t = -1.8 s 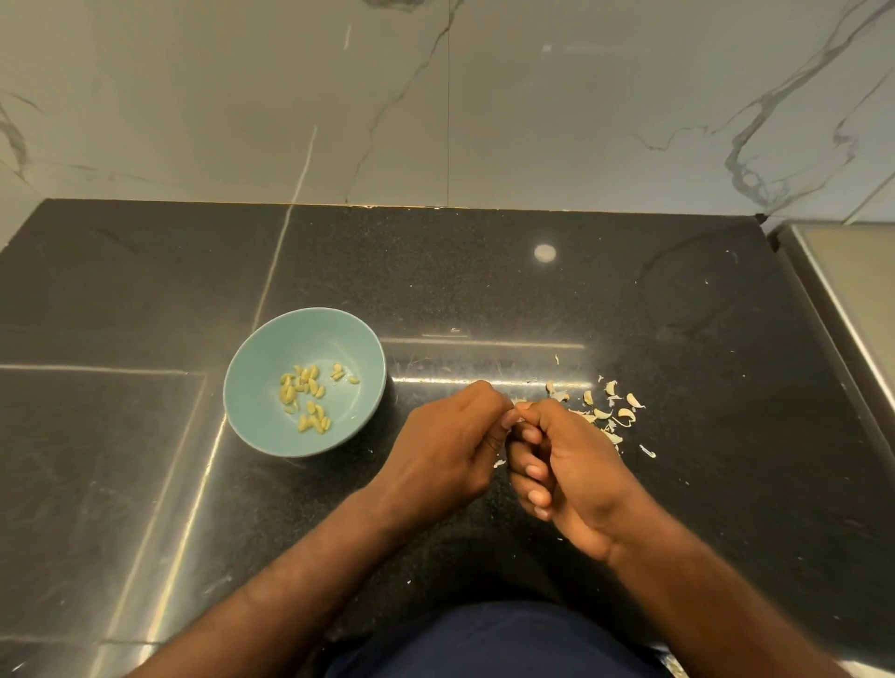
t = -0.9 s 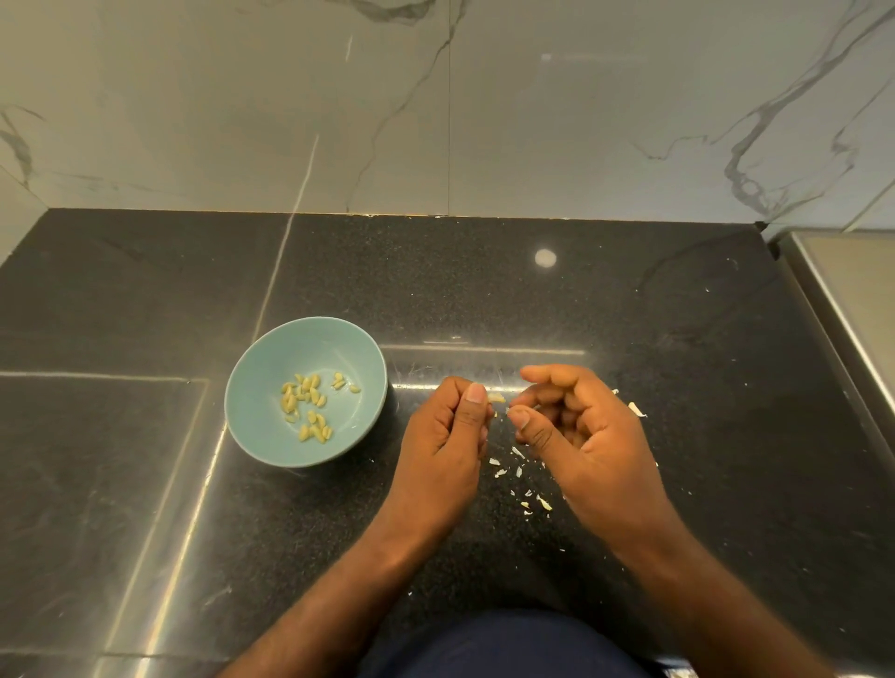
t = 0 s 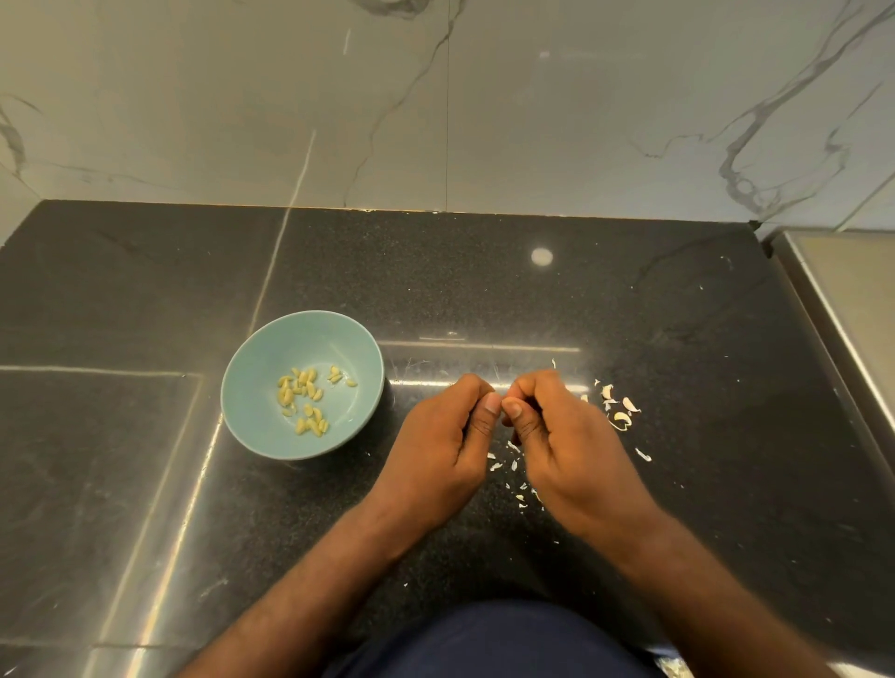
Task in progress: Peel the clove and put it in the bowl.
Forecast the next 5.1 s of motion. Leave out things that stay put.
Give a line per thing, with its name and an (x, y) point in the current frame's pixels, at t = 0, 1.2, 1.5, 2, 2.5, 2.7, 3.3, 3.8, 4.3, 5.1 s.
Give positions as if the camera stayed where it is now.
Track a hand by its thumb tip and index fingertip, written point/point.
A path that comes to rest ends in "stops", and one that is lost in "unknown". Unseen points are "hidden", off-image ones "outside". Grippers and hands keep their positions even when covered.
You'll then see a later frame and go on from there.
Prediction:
small pale garlic clove: (501, 404) (502, 407) (498, 404) (504, 416) (511, 407) (525, 407) (506, 397) (513, 401) (520, 402) (507, 396)
left hand: (500, 397)/(497, 421) (498, 404)/(499, 417) (498, 399)/(492, 428) (498, 399)/(503, 432) (502, 390)/(512, 434) (517, 398)/(531, 434) (494, 390)/(503, 428) (508, 387)/(508, 424) (514, 396)/(519, 402) (496, 382)/(517, 390)
right hand: (508, 402)/(504, 417) (506, 405)/(499, 434) (500, 406)/(501, 445) (510, 410)/(508, 428) (521, 414)/(509, 420) (533, 400)/(520, 428) (529, 392)/(525, 388) (517, 409)/(509, 408) (520, 411)/(518, 411) (522, 396)/(520, 398)

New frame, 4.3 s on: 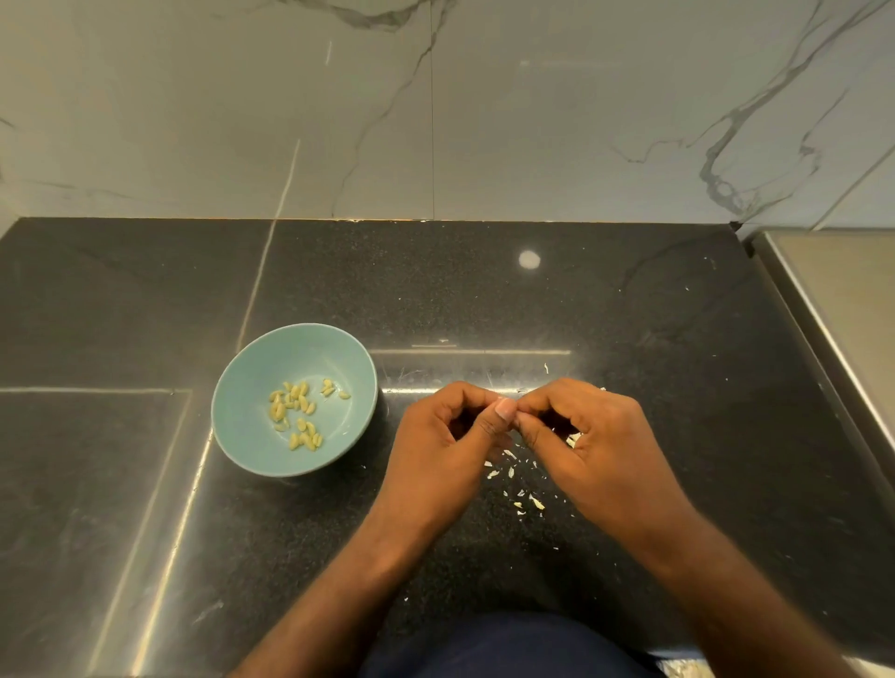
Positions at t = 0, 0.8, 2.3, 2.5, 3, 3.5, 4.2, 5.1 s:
left hand: (509, 404)/(514, 410) (491, 391)/(512, 399) (442, 445)/(447, 458) (449, 440)/(450, 436) (471, 436)/(421, 397) (473, 443)/(478, 441) (471, 422)/(477, 435) (469, 423)/(475, 428)
right hand: (516, 419)/(513, 419) (517, 404)/(515, 406) (391, 358)/(379, 350) (517, 360)/(498, 383) (512, 503)/(511, 468) (591, 417)/(584, 408) (550, 445)/(548, 443) (535, 493)/(533, 498)

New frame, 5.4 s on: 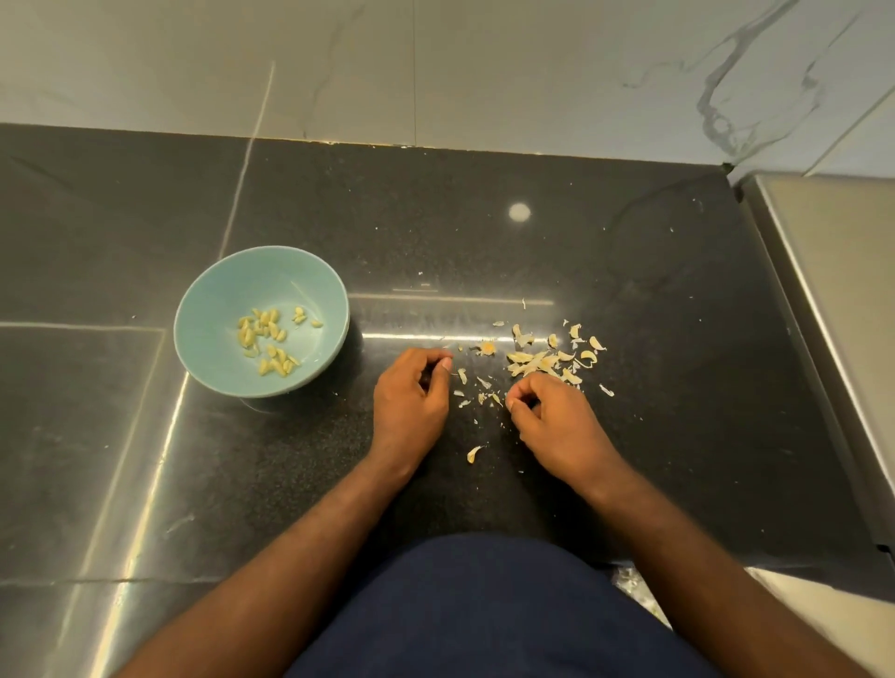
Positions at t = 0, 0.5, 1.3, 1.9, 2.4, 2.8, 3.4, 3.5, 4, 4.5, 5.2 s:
tiny slender garlic clove: (501, 401) (493, 391) (533, 358) (536, 353) (474, 342) (458, 330) (474, 349) (474, 350) (452, 343) (476, 338) (459, 332)
left hand: (447, 359)/(452, 356) (459, 365)/(463, 357) (531, 359)/(525, 375) (529, 345)/(526, 382) (465, 337)/(468, 356) (451, 323)/(456, 352) (468, 348)/(471, 363) (469, 351)/(473, 363) (443, 335)/(449, 359) (468, 323)/(472, 365) (457, 325)/(483, 333)
right hand: (510, 400)/(506, 401) (499, 386)/(498, 394) (535, 360)/(521, 382) (539, 352)/(528, 381) (487, 339)/(482, 355) (494, 328)/(488, 327) (475, 362)/(468, 341) (478, 358)/(472, 353) (461, 343)/(461, 351) (482, 335)/(480, 377) (465, 339)/(456, 315)

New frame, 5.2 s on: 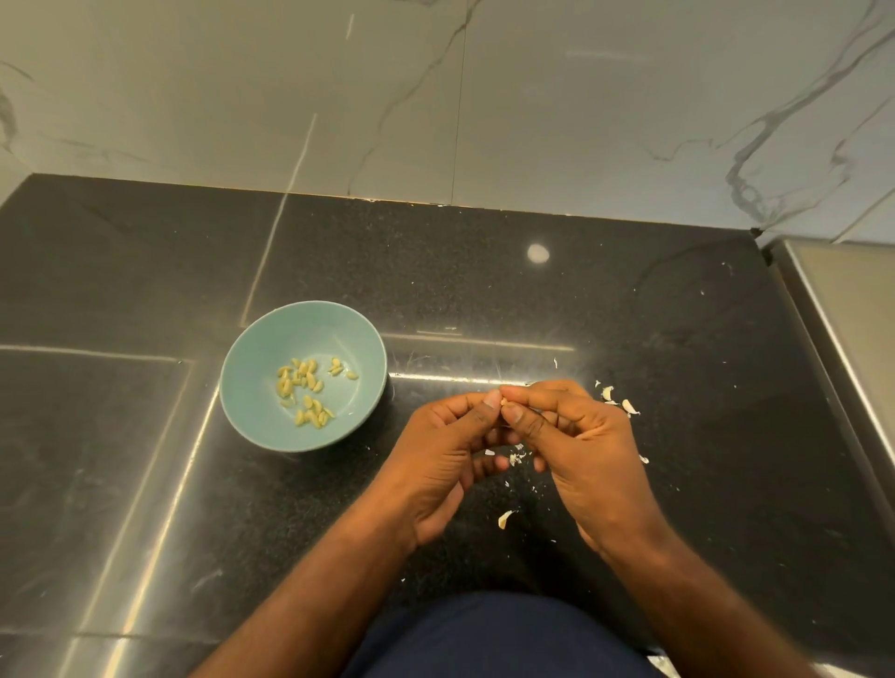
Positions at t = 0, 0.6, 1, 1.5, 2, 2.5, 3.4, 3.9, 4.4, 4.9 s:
curved garlic clove in papery skin: (503, 519) (503, 519) (503, 519) (503, 519) (503, 519) (503, 519) (503, 519) (491, 505) (512, 455) (508, 462)
left hand: (500, 396)/(524, 403) (505, 404)/(515, 413) (508, 407)/(518, 419) (495, 399)/(510, 417) (498, 414)/(508, 425) (454, 397)/(468, 432) (452, 402)/(452, 427) (456, 407)/(456, 423) (505, 457)/(513, 459) (504, 465)/(510, 468)
right hand: (509, 411)/(500, 387) (516, 413)/(511, 408) (516, 412)/(516, 414) (557, 391)/(544, 418) (509, 422)/(502, 413) (514, 425)/(496, 399) (518, 399)/(501, 415) (494, 505)/(488, 505) (518, 468)/(509, 465) (510, 467)/(505, 465)

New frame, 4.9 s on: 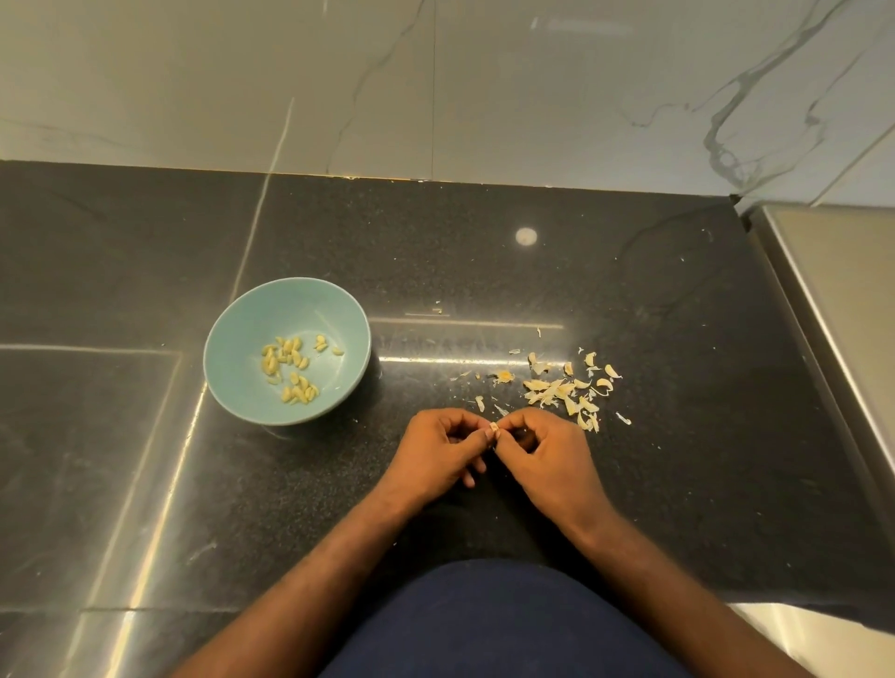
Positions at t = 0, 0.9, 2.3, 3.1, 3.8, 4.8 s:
curved garlic clove in papery skin: (494, 428) (489, 431) (502, 431) (510, 448) stops
thin unpeeled garlic clove: hidden hidden hidden hidden (562, 358) (500, 397)
left hand: (490, 430)/(496, 434) (480, 434)/(488, 439) (492, 432)/(494, 442) (474, 407)/(476, 414) (472, 408)/(475, 410) (463, 404)/(488, 397)
right hand: (496, 432)/(491, 430) (493, 435)/(491, 436) (513, 420)/(511, 427) (540, 376)/(531, 370) (564, 362)/(560, 359) (507, 403)/(503, 401)

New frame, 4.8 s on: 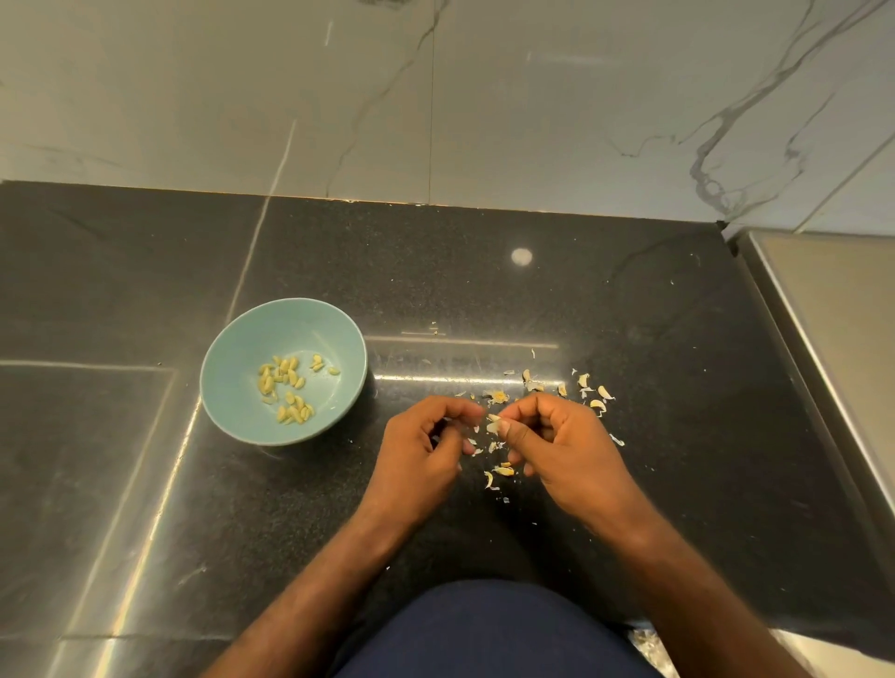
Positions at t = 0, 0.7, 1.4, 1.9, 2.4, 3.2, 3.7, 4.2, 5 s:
thin unpeeled garlic clove: (494, 418) (499, 409) (487, 415) (488, 420) (484, 419) (506, 404) (500, 410) (490, 416) (504, 418)
left hand: (457, 425)/(482, 418) (479, 428)/(481, 394) (485, 413)/(491, 425) (487, 421)/(495, 426) (480, 421)/(494, 434) (472, 410)/(481, 424) (477, 417)/(475, 423) (481, 420)/(489, 414) (497, 421)/(505, 407)
right hand: (500, 425)/(497, 422) (509, 417)/(502, 418) (494, 421)/(485, 419) (495, 423)/(489, 424) (490, 424)/(485, 427) (509, 418)/(505, 397) (497, 424)/(503, 407) (497, 421)/(491, 417) (510, 419)/(503, 430)

